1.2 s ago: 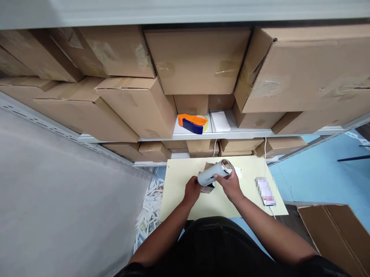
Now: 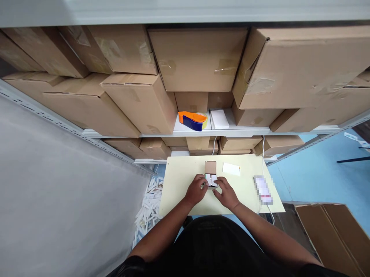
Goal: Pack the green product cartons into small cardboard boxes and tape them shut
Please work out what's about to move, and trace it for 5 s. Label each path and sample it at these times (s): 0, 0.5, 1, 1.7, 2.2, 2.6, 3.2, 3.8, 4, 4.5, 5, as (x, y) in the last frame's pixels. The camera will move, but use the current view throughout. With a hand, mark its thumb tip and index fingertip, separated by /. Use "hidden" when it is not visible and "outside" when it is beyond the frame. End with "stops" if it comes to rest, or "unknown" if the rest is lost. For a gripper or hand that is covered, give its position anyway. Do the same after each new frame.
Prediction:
green product carton: (211, 181) (209, 180) (209, 179) (206, 180) (181, 162) stops
orange and blue tape dispenser: (193, 121) (193, 121) (193, 121) (193, 121) (193, 121) (191, 121) (215, 162) (221, 188) (226, 187) stops
left hand: (206, 184)/(208, 182) (204, 183)/(207, 177) (205, 185)/(209, 181) (204, 188)/(200, 174) (180, 170)/(176, 158) (170, 187)/(169, 180) (169, 202)/(173, 196) (174, 213)/(179, 207) (175, 216)/(179, 210) (193, 241)/(192, 229) outside
right hand: (215, 190)/(213, 182) (215, 187)/(215, 179) (214, 185)/(212, 179) (208, 187)/(207, 176) (182, 171)/(182, 161) (193, 137)/(195, 128) (216, 173)/(217, 164) (223, 199)/(223, 188) (227, 204)/(229, 195) (234, 206)/(231, 200) (211, 236)/(208, 228)

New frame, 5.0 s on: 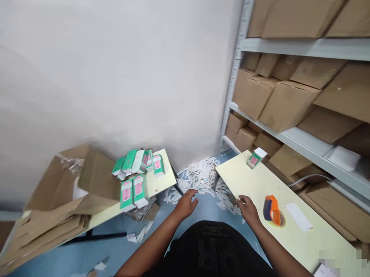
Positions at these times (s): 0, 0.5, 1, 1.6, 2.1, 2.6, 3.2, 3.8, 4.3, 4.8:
small cardboard box with white labels: hidden (23, 216) (23, 216) (23, 216) (30, 218) (38, 217) (3, 230) outside outside (95, 240)
left hand: (197, 200)/(199, 193) (138, 226)/(142, 216) (98, 240)/(102, 231) (28, 263)/(33, 258) (11, 240)/(10, 242) (24, 232)/(21, 230) outside outside outside (39, 264)/(69, 227)
right hand: (238, 199)/(238, 198) (190, 202)/(193, 200) (144, 203)/(149, 204) (90, 227)/(97, 229) (67, 247)/(78, 247) (54, 247)/(71, 243) outside outside outside (101, 260)/(127, 227)

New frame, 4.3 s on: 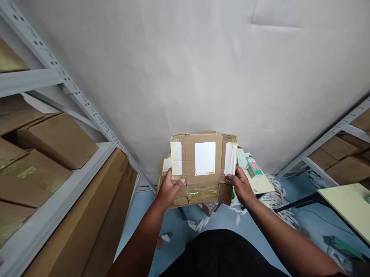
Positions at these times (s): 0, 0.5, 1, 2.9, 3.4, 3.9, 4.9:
small cardboard box with white labels: (203, 167) (326, 210) outside outside outside outside outside
left hand: (183, 177)/(180, 167) (303, 208)/(285, 188) (356, 200)/(343, 188) outside outside outside outside
right hand: (230, 173)/(228, 169) (358, 227)/(341, 208) outside outside outside outside outside

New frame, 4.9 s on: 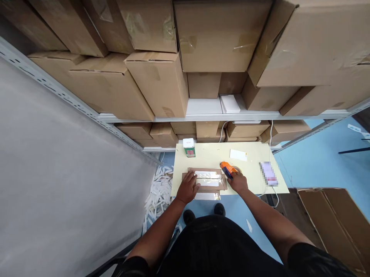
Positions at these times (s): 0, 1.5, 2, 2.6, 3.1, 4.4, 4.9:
orange and blue tape dispenser: (228, 170) (202, 176) (212, 177) (207, 177) (207, 178) (233, 181) (232, 181)
small cardboard box with white labels: (206, 181) (203, 189) (205, 189) (207, 188) (207, 187) (213, 184) (213, 183)
left hand: (198, 184)/(199, 175) (188, 171)/(190, 177) (184, 176)/(185, 182) (189, 179)/(190, 183) (201, 191)/(197, 176) stops
right hand: (230, 178)/(231, 173) (201, 177)/(206, 179) (208, 178)/(214, 180) (207, 179)/(213, 178) (206, 180)/(212, 178) (241, 193)/(235, 176) (242, 188)/(236, 178)

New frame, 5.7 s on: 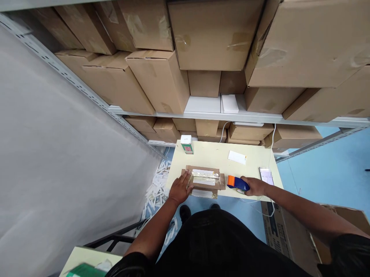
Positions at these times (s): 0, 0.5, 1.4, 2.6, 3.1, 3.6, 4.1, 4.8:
orange and blue tape dispenser: (238, 184) (234, 190) hidden (243, 175) stops
left hand: (192, 185)/(191, 172) (192, 185)/(190, 172) (191, 181)/(184, 167) (185, 178)/(186, 172) (189, 172)/(192, 177) (187, 173)/(185, 170) (188, 177)/(190, 174) (188, 184)/(186, 173)
right hand: (245, 193)/(240, 185) (232, 187)/(234, 192) unknown

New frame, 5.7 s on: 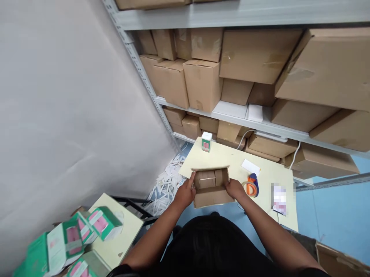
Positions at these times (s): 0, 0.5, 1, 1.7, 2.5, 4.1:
small cardboard box with white labels: (211, 185) (168, 213) (119, 257) outside outside outside
left hand: (194, 189)/(194, 174) (145, 233)/(139, 207) outside/(70, 266) outside unknown
right hand: (225, 182)/(225, 184) (187, 202)/(189, 205) (147, 228)/(151, 229) (100, 276)/(111, 275) outside outside

